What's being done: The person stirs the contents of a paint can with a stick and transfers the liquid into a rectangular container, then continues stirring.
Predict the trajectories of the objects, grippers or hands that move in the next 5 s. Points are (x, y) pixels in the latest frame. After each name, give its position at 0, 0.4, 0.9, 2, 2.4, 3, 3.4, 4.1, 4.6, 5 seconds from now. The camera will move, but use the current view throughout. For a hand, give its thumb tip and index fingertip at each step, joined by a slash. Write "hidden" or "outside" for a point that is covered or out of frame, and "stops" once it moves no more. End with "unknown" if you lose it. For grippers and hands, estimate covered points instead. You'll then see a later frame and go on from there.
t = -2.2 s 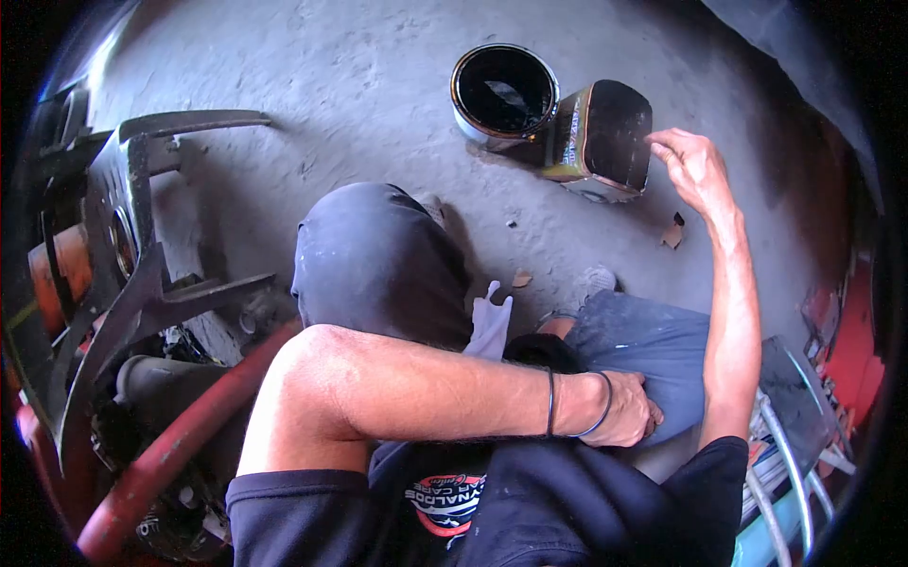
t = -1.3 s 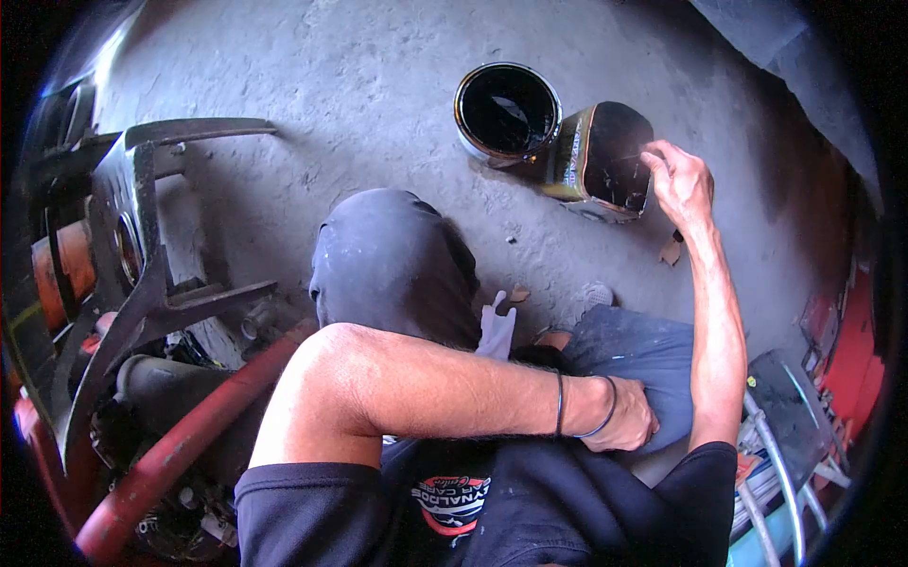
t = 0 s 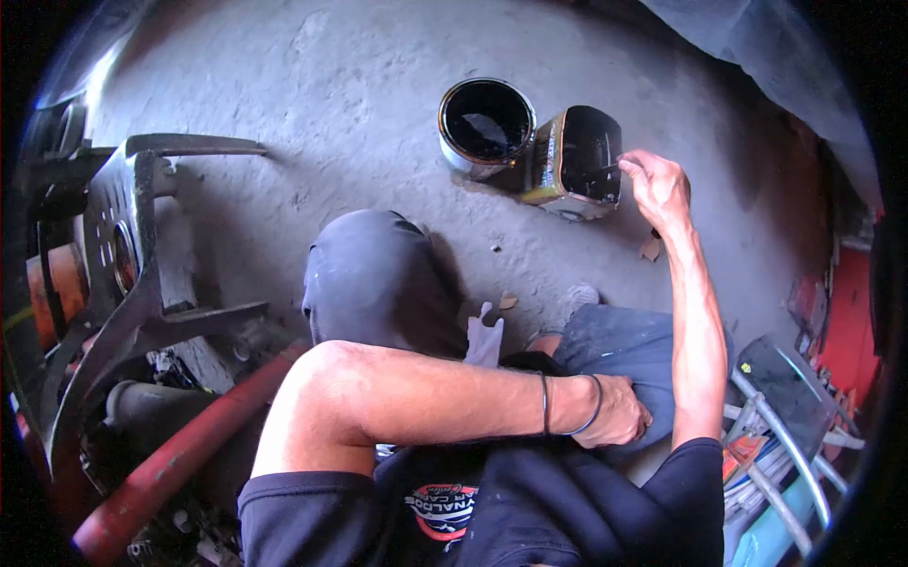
thin dark stirring stick: (604, 170) (606, 144) (586, 168) (592, 161) (589, 176) (606, 155) (597, 149) (593, 175) (604, 145) (582, 151)
right hand: (627, 162)/(625, 159) (623, 141)/(621, 135) (602, 171)/(598, 165) (608, 161)/(605, 154) (603, 173)/(603, 167) (619, 150)/(621, 146) (616, 146)/(618, 140) (612, 171)/(608, 166) (625, 141)/(623, 137) (602, 150)/(598, 143)

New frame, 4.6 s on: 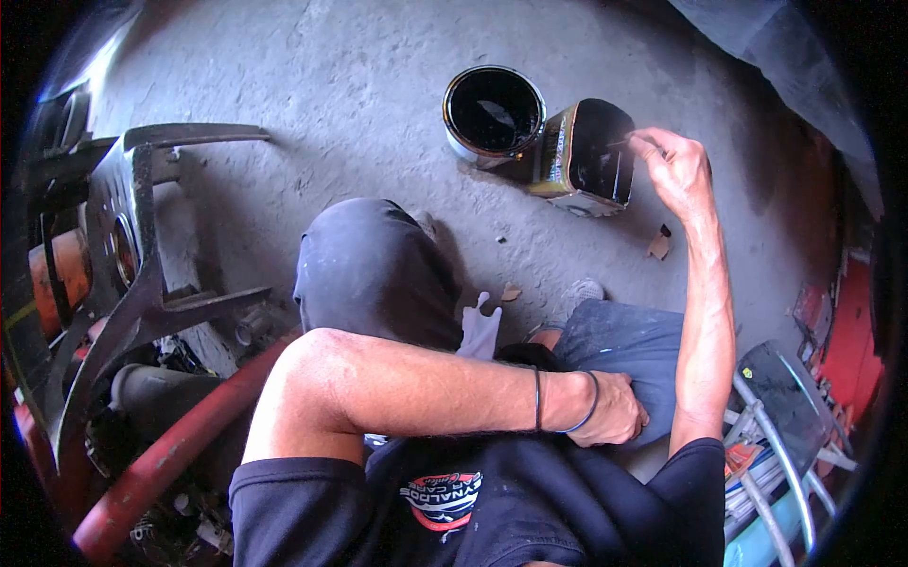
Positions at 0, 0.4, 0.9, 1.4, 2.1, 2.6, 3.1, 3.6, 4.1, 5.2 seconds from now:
thin dark stirring stick: (616, 143) (593, 148) (588, 174) (621, 138) (594, 170) (619, 163) (617, 148) (600, 176) (624, 160) (624, 156)
right hand: (638, 141)/(636, 136) (613, 148)/(610, 140) (609, 173)/(605, 169) (637, 139)/(637, 136) (614, 172)/(610, 165) (642, 162)/(638, 158) (638, 149)/(635, 142) (619, 174)/(617, 167) (647, 157)/(644, 152) (641, 152)/(641, 148)

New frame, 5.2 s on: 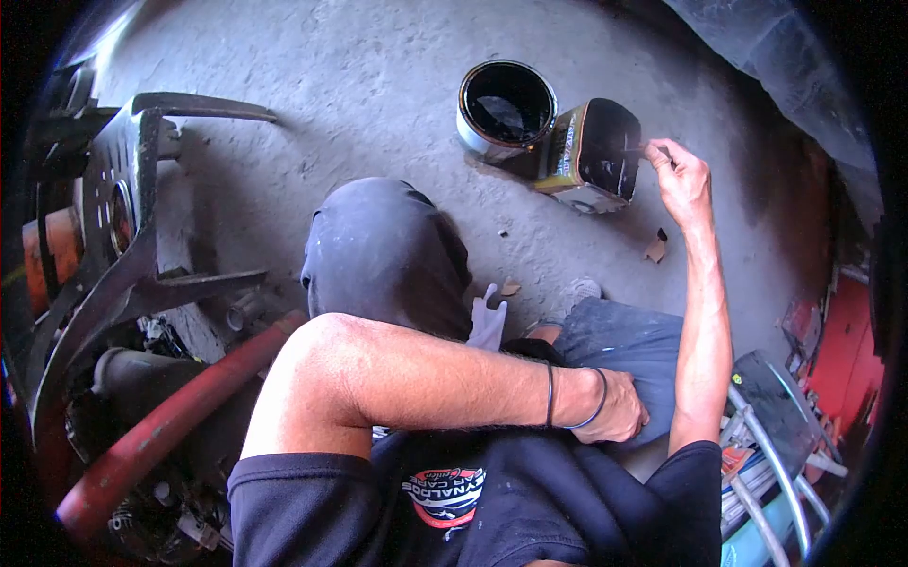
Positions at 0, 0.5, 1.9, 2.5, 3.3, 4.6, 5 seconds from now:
thin dark stirring stick: (633, 152) (620, 158) (593, 161) (642, 171) (638, 171) (606, 162) (620, 159)
right hand: (649, 148)/(649, 146) (639, 160)/(636, 155) (616, 163)/(610, 156) (662, 166)/(659, 162) (678, 177)/(675, 168) (620, 160)/(620, 156) (636, 146)/(633, 151)

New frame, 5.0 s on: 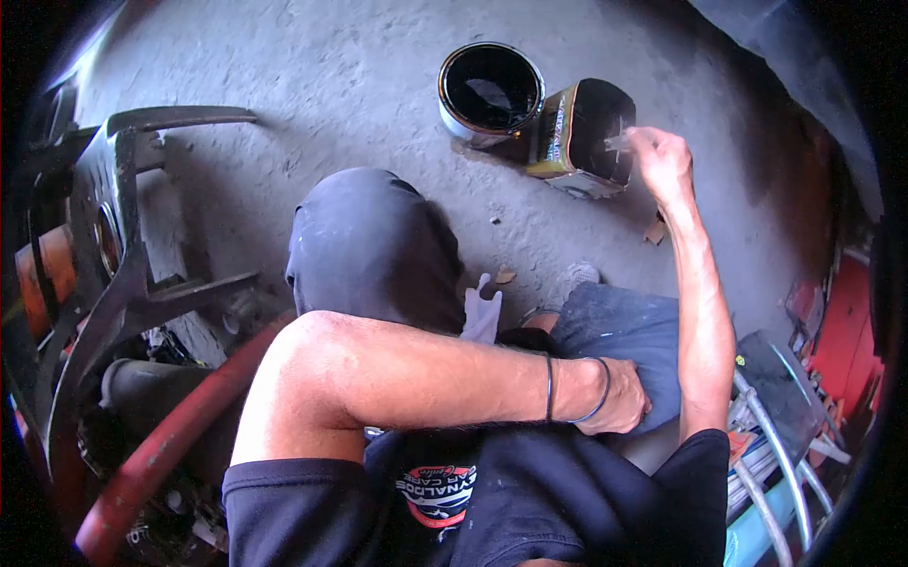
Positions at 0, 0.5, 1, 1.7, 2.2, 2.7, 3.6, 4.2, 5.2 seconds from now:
thin dark stirring stick: (614, 143) (639, 110) (587, 132) (629, 151) (612, 145) (616, 155) (607, 164) (608, 121) (639, 141)
right hand: (631, 129)/(628, 134) (653, 102)/(657, 103) (608, 131)/(602, 123) (653, 151)/(648, 144) (631, 147)/(626, 138) (633, 152)/(628, 147) (627, 160)/(624, 155) (629, 129)/(625, 119) (670, 127)/(668, 126)

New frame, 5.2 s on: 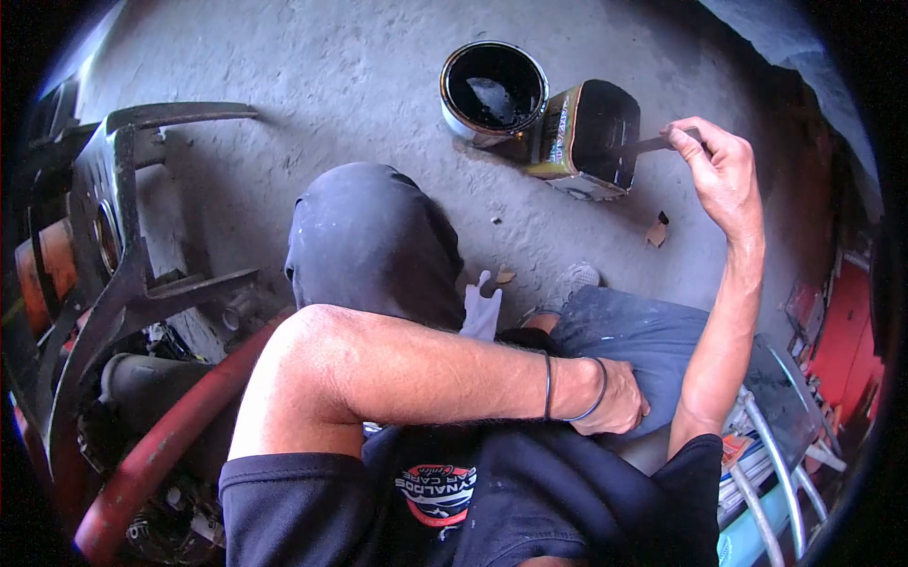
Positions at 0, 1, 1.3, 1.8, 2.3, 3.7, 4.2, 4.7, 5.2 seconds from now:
thin dark stirring stick: (643, 146) (602, 157) (604, 153) (606, 137) (595, 156) (591, 157) (613, 138) (630, 131) (611, 137)
right hand: (675, 133)/(673, 131) (624, 157)/(620, 150) (621, 152)/(618, 144) (628, 140)/(624, 132) (613, 157)/(610, 150) (612, 157)/(608, 149) (630, 131)/(629, 126) (646, 118)/(648, 118) (625, 132)/(628, 131)

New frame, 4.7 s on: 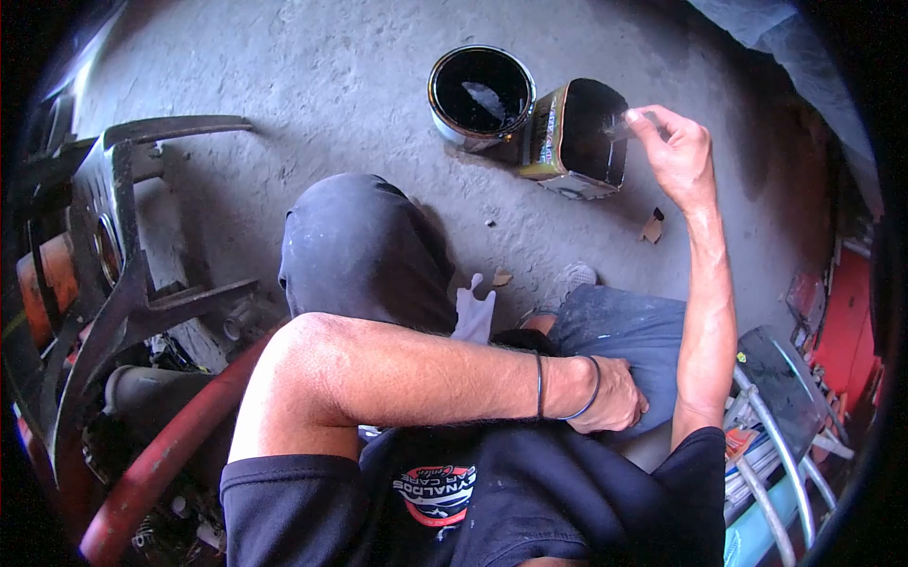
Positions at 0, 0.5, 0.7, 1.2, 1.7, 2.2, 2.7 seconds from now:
thin dark stirring stick: (616, 128) (599, 134) (598, 130) (584, 155) (620, 150) (637, 144) (641, 142)
left hand: (597, 424)/(609, 415) (598, 422)/(610, 417) (595, 424)/(609, 417) (594, 448)/(602, 433) outside/(561, 543) outside outside/(533, 548)
right hand: (631, 113)/(633, 114) (612, 129)/(615, 128) (615, 128)/(614, 123) (600, 156)/(598, 151) (633, 161)/(629, 157) (643, 154)/(642, 156) (659, 145)/(653, 141)

